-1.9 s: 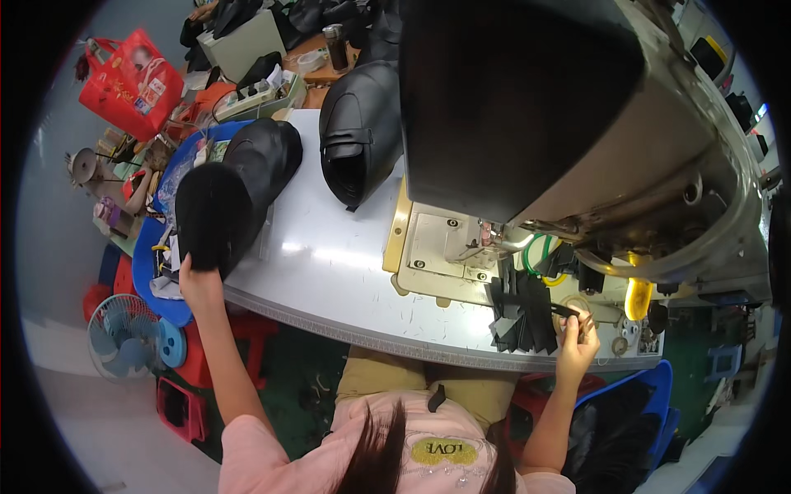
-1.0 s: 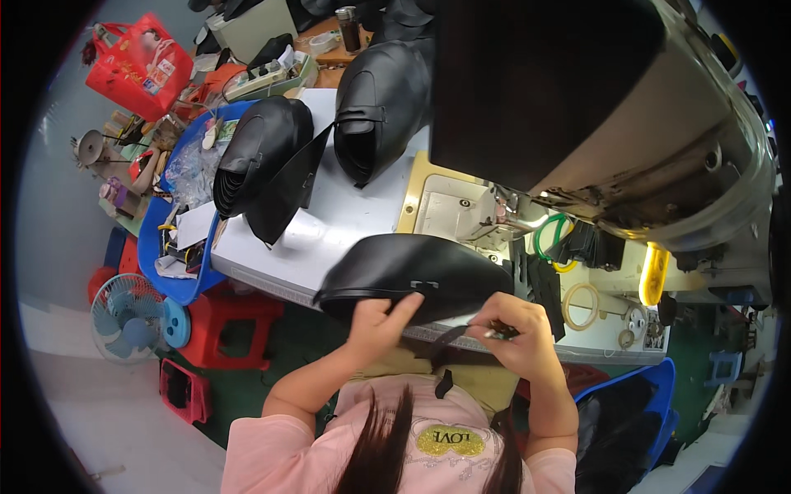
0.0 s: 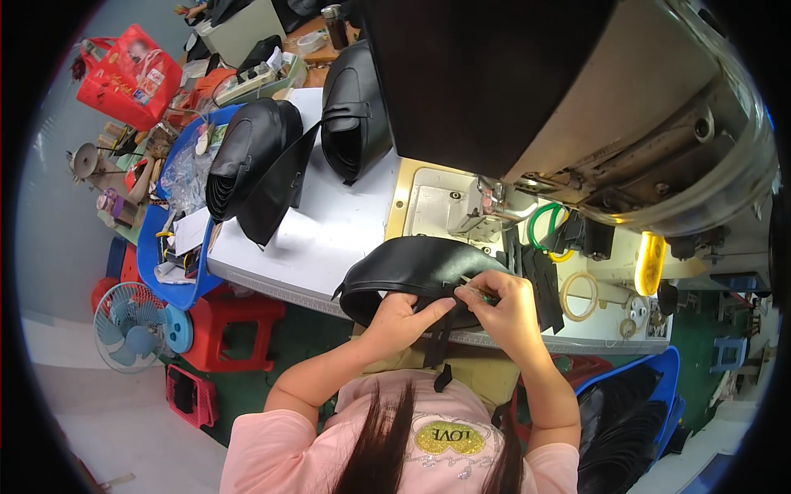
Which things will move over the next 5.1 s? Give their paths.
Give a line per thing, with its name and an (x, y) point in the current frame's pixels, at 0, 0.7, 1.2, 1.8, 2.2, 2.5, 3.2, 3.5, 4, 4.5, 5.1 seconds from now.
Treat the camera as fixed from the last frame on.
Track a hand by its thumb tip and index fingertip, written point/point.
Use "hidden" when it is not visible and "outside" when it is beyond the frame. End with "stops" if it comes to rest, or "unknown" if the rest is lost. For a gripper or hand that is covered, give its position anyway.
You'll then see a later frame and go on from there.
black leather shoe upper: (424, 274) (444, 280) (430, 269) (470, 265) (456, 254) (457, 255) hidden hidden hidden hidden hidden
black slotted leather strap: (439, 329) (426, 326) (413, 295) (434, 228) hidden hidden hidden hidden hidden hidden hidden
small thread snips: (482, 290) (513, 265) (498, 265) (544, 250) (537, 250) (541, 248) hidden hidden hidden hidden hidden
left hand: (449, 306)/(449, 292) (452, 305)/(459, 285) (433, 292)/(433, 275) (489, 213)/(493, 191) unknown
right hand: (459, 293)/(471, 291) (473, 301)/(471, 279) (449, 289)/(449, 266) (510, 240)/(522, 228) (506, 236)/(511, 224) (509, 234)/(513, 222) unknown

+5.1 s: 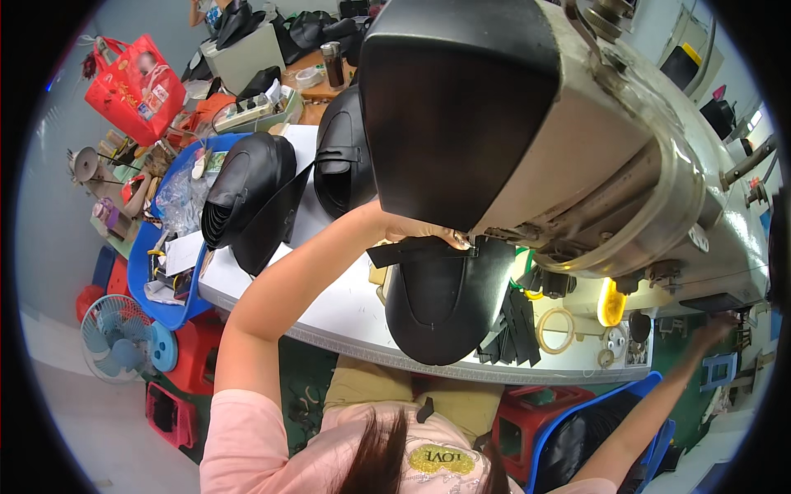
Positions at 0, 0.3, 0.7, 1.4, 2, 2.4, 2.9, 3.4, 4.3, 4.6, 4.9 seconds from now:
black leather shoe upper: hidden hidden (443, 293) (422, 305) (406, 317) (438, 323) (401, 295) (408, 298) (439, 307) stops
black slotted leather strap: hidden hidden (414, 249) (392, 338) (406, 357) (413, 367) (395, 339) (401, 336) (423, 340) (426, 340) (430, 342)
small thread snips: hidden hidden hidden hidden (465, 345) (524, 308) (461, 354) (466, 348) hidden hidden hidden
right hand: (733, 306)/(734, 305) (753, 308)/(751, 304) (722, 321)/(721, 314) (491, 327)/(485, 314) (459, 352)/(462, 343) (492, 304)/(500, 305) (441, 347)/(444, 345) (438, 341)/(444, 350) (443, 348)/(442, 328) stops

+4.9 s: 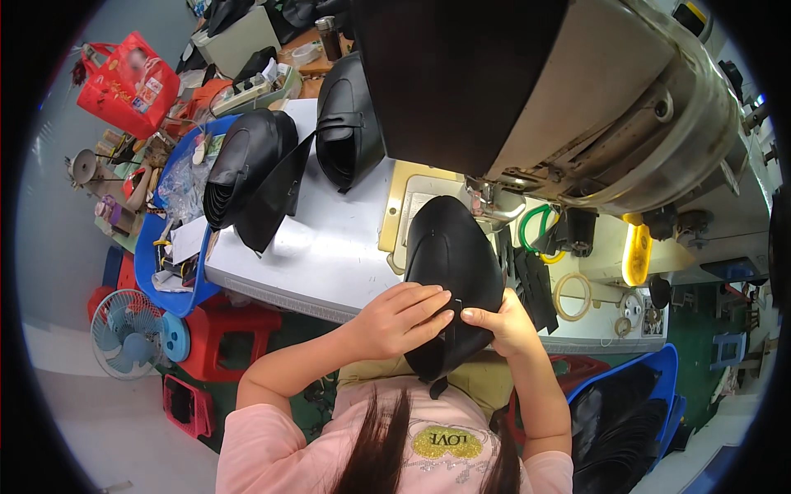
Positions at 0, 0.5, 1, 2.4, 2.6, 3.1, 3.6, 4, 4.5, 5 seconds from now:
black leather shoe upper: (452, 277) (446, 272) (484, 236) (486, 233) (487, 234) (490, 234) (495, 234) (492, 238) (491, 242) (485, 237)
black slotted leather strap: (445, 310) (440, 301) (464, 190) hidden hidden hidden hidden hidden hidden hidden
left hand: (429, 327)/(445, 311) (423, 323)/(435, 302) (453, 231)/(465, 220) (451, 195)/(459, 194) (453, 196)/(461, 194) (449, 200)/(460, 197) (453, 200)/(461, 197) (465, 215)/(471, 206) stops
right hand: (463, 316)/(458, 294) (457, 307)/(453, 280) (497, 256)/(497, 247) (723, 308)/(724, 305) unknown

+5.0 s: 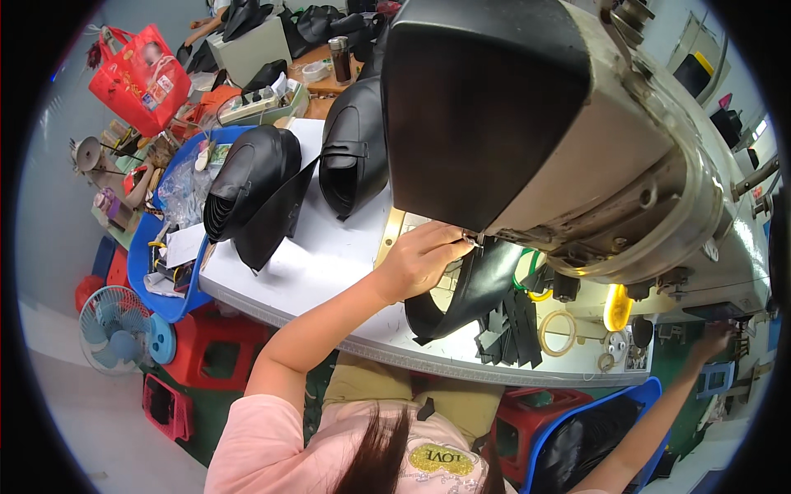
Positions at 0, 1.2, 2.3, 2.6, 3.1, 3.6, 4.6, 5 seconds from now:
black leather shoe upper: (477, 284) (374, 324) (341, 173) (343, 162) stops
black leather shoe upper: (271, 220) (271, 220) (271, 220) (271, 220) (271, 220) (265, 203) (426, 311) (436, 312)
black slotted leather strap: hidden (289, 274) (350, 185) (339, 166) stops
black slotted leather strap: hidden hidden hidden hidden hidden hidden (472, 387) (430, 365)
small thread snips: hidden (441, 299) (438, 331) (440, 338) (442, 339) (511, 328) (483, 407) hidden
left hand: (456, 251)/(464, 245) (384, 289)/(388, 277) (372, 257)/(368, 241) (346, 246)/(343, 242) (336, 249)/(326, 239) (270, 205)/(280, 219) (409, 314)/(422, 316) (423, 319)/(434, 324)
right hand: (726, 318)/(725, 314) (433, 309)/(451, 296) (430, 337)/(441, 324) (439, 343)/(440, 330) (444, 343)/(443, 335) (507, 323)/(508, 322) (480, 375)/(486, 354) (434, 385)/(431, 363)

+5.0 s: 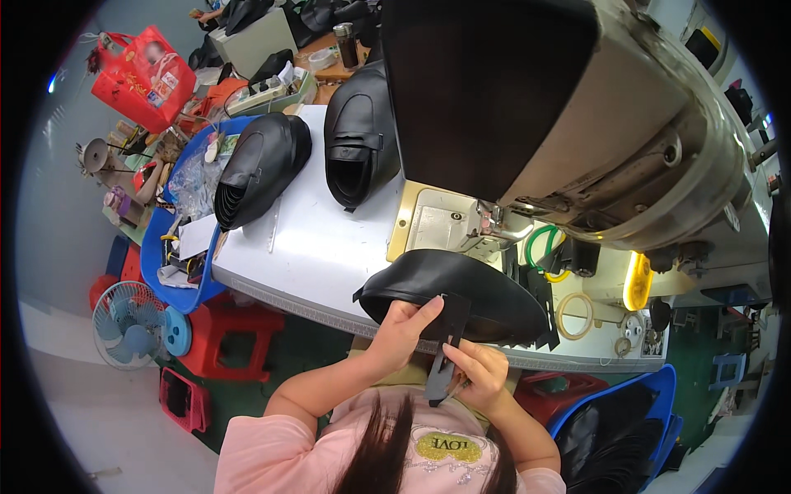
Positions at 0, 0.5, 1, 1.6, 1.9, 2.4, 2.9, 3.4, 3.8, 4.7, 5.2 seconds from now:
black leather shoe upper: (452, 291) (457, 296) (455, 297) (445, 296) (444, 293) (432, 278) (480, 283) (472, 272) (473, 268) (475, 258) (482, 258)
black slotted leather strap: (446, 348) (445, 352) (446, 351) (432, 338) (421, 329) (411, 304) (430, 267) (439, 226) (438, 223) (434, 210) (438, 213)
small thread snips: hidden hidden hidden (528, 313) (510, 295) (498, 276) (536, 260) (540, 261) (540, 257) hidden hidden
left hand: (439, 301)/(451, 306) (449, 312)/(454, 304) (452, 315)/(456, 305) (455, 318)/(459, 304) (451, 317)/(452, 305) (435, 298)/(436, 281) (468, 252)/(469, 243) (486, 211)/(491, 187) (487, 207)/(493, 185) (486, 206)/(495, 187) (490, 214)/(498, 197)
right hand: (450, 369)/(447, 346) (451, 371)/(445, 350) (450, 370)/(445, 348) (505, 316)/(515, 295) (467, 316)/(465, 296) (452, 296)/(453, 271) (499, 258)/(506, 245) (513, 243)/(521, 236) (514, 239)/(520, 236) unknown

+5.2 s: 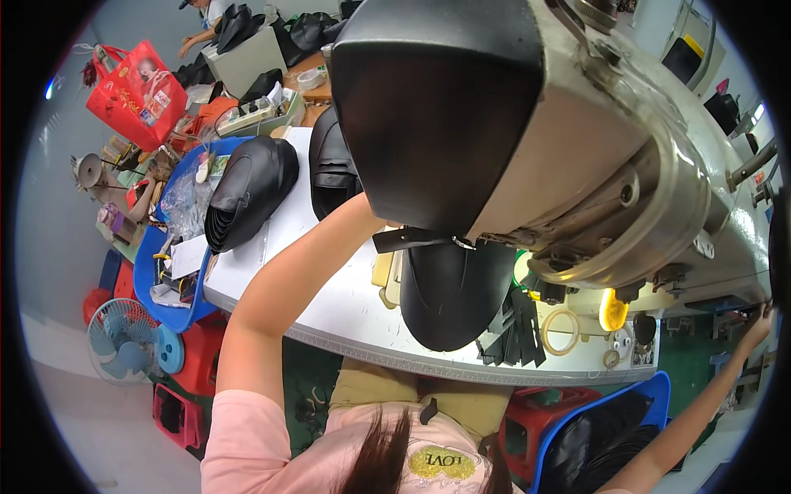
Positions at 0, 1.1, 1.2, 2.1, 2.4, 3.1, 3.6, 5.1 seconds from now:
black leather shoe upper: (452, 288) (452, 296) (452, 295) (450, 294) (457, 285) (391, 314) (417, 297) (413, 305)
black slotted leather strap: (418, 238) (421, 252) (421, 252) (422, 247) (422, 240) (402, 301) (389, 339) (397, 339)
small thread snips: hidden hidden hidden hidden hidden (428, 352) (511, 326) (477, 343)
left hand: (468, 238)/(478, 220) (465, 246)/(475, 228) (463, 247)/(474, 230) (458, 244)/(472, 230) (466, 215)/(476, 199) (384, 340)/(382, 328) (372, 314)/(385, 295) (404, 340)/(407, 319)
right hand: (763, 303)/(766, 299) (692, 336)/(695, 326) (748, 316)/(750, 309) (720, 319)/(721, 312) (694, 345)/(686, 341) (423, 358)/(431, 347) (475, 323)/(485, 319) (439, 341)/(473, 312)

